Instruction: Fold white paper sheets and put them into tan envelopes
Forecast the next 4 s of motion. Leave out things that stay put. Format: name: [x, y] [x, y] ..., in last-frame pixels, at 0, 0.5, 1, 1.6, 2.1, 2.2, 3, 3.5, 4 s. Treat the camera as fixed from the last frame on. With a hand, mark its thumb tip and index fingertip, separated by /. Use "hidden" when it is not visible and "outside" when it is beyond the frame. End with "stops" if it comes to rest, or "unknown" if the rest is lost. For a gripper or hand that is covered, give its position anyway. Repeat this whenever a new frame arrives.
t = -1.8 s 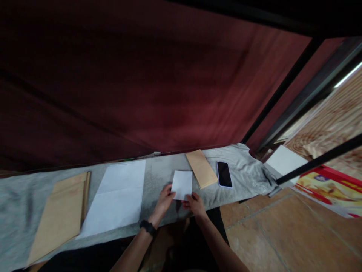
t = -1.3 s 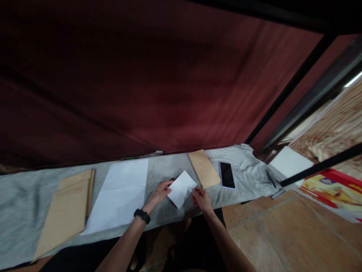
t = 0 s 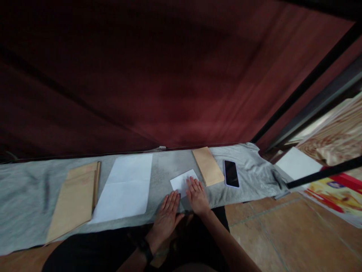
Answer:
left hand: [183, 214]/[182, 196] [180, 194]/[181, 184] [177, 184]/[178, 179] [178, 191]/[178, 191] [174, 193]/[174, 188] [181, 191]/[181, 185] [190, 186]/[192, 177] [182, 210]/[185, 196] [178, 200]/[176, 186]
right hand: [188, 191]/[187, 180] [186, 188]/[186, 177] [190, 193]/[189, 183] [186, 206]/[184, 194] [189, 209]/[186, 197] [188, 209]/[186, 197] [188, 208]/[186, 196] [191, 199]/[188, 189] [189, 179]/[189, 182]

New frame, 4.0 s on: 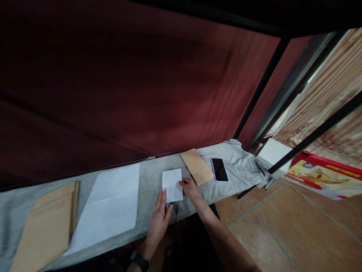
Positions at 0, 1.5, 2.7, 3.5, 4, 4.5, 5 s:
small folded white paper: [173, 185] [172, 187] [174, 188] [174, 189] [174, 190] [174, 192] [176, 189]
left hand: [170, 205]/[166, 191] [172, 200]/[170, 189] [177, 208]/[173, 194] [165, 189]/[164, 186] [166, 192]/[164, 194] [167, 201]/[165, 199] [179, 194]/[177, 184]
right hand: [179, 182]/[179, 185] [176, 194]/[174, 185] [182, 202]/[180, 190] [182, 202]/[180, 190] [182, 200]/[180, 188] [180, 209]/[178, 197] [180, 211]/[177, 199]

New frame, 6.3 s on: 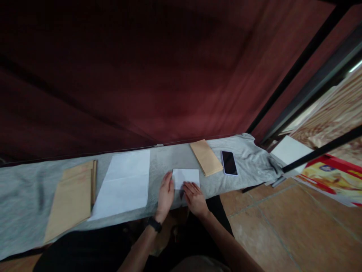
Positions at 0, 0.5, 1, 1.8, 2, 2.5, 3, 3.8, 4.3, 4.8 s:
small folded white paper: [186, 179] [186, 179] [185, 179] [185, 179] [185, 178] [185, 179] [184, 178] [185, 178] [185, 179] [188, 170]
left hand: [173, 181]/[174, 174] [184, 191]/[179, 179] [191, 188]/[192, 177] [182, 186]/[179, 175] [183, 186]/[179, 175] [183, 187]/[178, 175] [198, 186]/[199, 177] [177, 184]/[176, 174] unknown
right hand: [186, 193]/[181, 187] [192, 190]/[192, 179] [191, 197]/[188, 187] [189, 184]/[191, 173] [190, 185]/[193, 173] [193, 193]/[194, 180] [191, 197]/[191, 186] [187, 194]/[188, 182] [187, 194]/[188, 182] [193, 177]/[189, 178]

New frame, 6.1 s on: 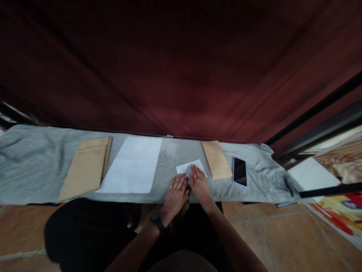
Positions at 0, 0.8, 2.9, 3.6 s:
tan envelope: [85, 168] [85, 168] [131, 158] [160, 167]
left hand: [187, 190]/[188, 180] [183, 188]/[186, 181] [147, 168]/[142, 169] [167, 176]/[161, 175]
right hand: [191, 178]/[189, 169] [184, 178]/[181, 170] [183, 178]/[182, 169] [181, 172]/[180, 172]

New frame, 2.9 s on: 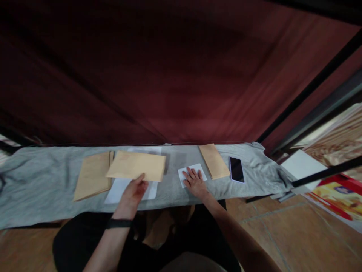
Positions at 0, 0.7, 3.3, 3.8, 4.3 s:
tan envelope: [136, 166] [163, 172] [171, 180] [155, 177] [157, 176]
left hand: [152, 174]/[147, 176] [170, 180]/[165, 180] [173, 192]/[181, 172] [159, 188]/[164, 166] [159, 188]/[166, 165]
right hand: [185, 181]/[184, 173] [183, 175]/[182, 175] [184, 180]/[181, 177] [199, 178]/[204, 172] [189, 179]/[189, 171]

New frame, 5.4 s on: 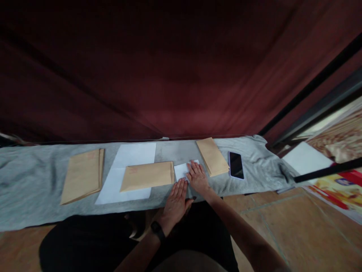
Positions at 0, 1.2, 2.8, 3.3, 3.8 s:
tan envelope: [148, 176] [148, 176] [161, 185] [166, 185] [156, 180]
left hand: [191, 199]/[188, 182] [191, 199]/[188, 183] [171, 197]/[175, 173] [166, 196]/[175, 176] [157, 189]/[164, 166]
right hand: [188, 175]/[188, 165] [195, 171]/[196, 162] [175, 182]/[175, 179] unknown

